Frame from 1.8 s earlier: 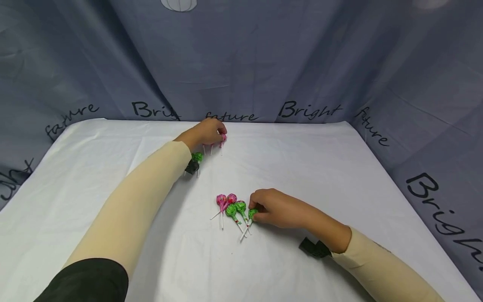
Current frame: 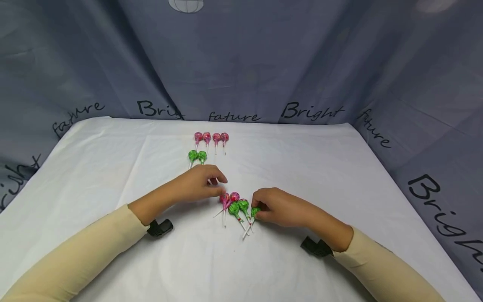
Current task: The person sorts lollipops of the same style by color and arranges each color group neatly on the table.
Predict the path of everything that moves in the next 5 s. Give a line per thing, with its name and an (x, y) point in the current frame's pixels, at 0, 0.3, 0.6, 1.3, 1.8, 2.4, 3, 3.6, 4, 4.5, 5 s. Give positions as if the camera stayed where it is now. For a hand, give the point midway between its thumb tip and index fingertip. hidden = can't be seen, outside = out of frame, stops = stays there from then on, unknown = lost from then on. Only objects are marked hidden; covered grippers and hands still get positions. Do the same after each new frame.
green lollipop: (254, 216) (254, 216) (254, 215) (251, 195) (228, 161) (212, 156) stops
left hand: (231, 187) (232, 198) stops
right hand: (261, 215) (261, 215) (261, 215) (258, 192) (233, 158) (218, 153) (216, 155) (216, 154) (219, 151) (235, 164) (248, 192)

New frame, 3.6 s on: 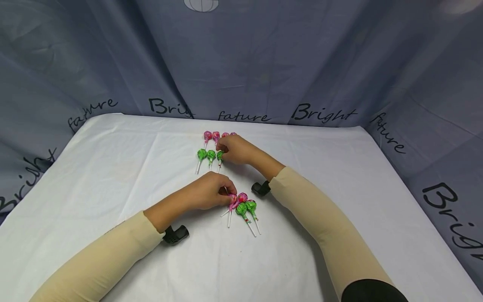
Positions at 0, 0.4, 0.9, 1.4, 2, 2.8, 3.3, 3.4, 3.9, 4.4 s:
pink lollipop: (233, 201) (233, 201) (234, 201) (233, 201) (234, 201) (234, 198) (241, 159) (241, 154) (244, 140) (246, 135)
right hand: (226, 154) (229, 151) (244, 164) (257, 193) (257, 208) stops

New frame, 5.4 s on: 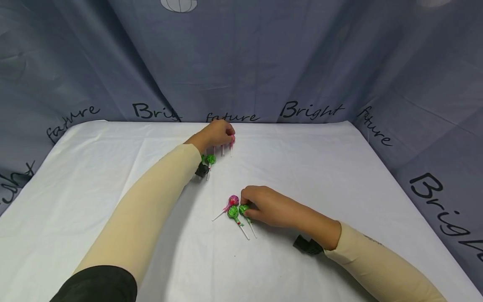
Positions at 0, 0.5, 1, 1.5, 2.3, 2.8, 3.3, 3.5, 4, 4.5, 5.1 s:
green lollipop: (244, 212) (244, 212) (245, 212) (244, 212) (244, 212) (242, 172) (223, 160) (221, 160) (220, 161) stops
left hand: (240, 138) (242, 135) (242, 155) (236, 196) (238, 203) stops
right hand: (250, 213) (250, 213) (250, 213) (249, 212) (250, 210) (248, 171) (229, 157) (227, 157) (225, 159) (225, 159) (236, 160)

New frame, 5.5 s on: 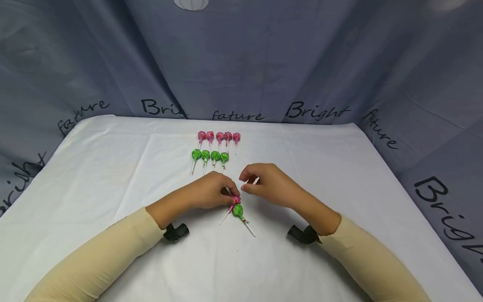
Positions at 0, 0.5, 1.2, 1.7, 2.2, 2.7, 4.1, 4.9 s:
pink lollipop: (235, 200) (234, 201) (234, 202) (235, 202) (233, 168) (243, 138) stops
left hand: (243, 201) (241, 201) (241, 201) (241, 201) (242, 165) (251, 136) (253, 136) (242, 136)
right hand: (249, 186) (245, 213) (247, 216) (251, 215) (251, 216) (251, 217) (251, 217) (251, 212)

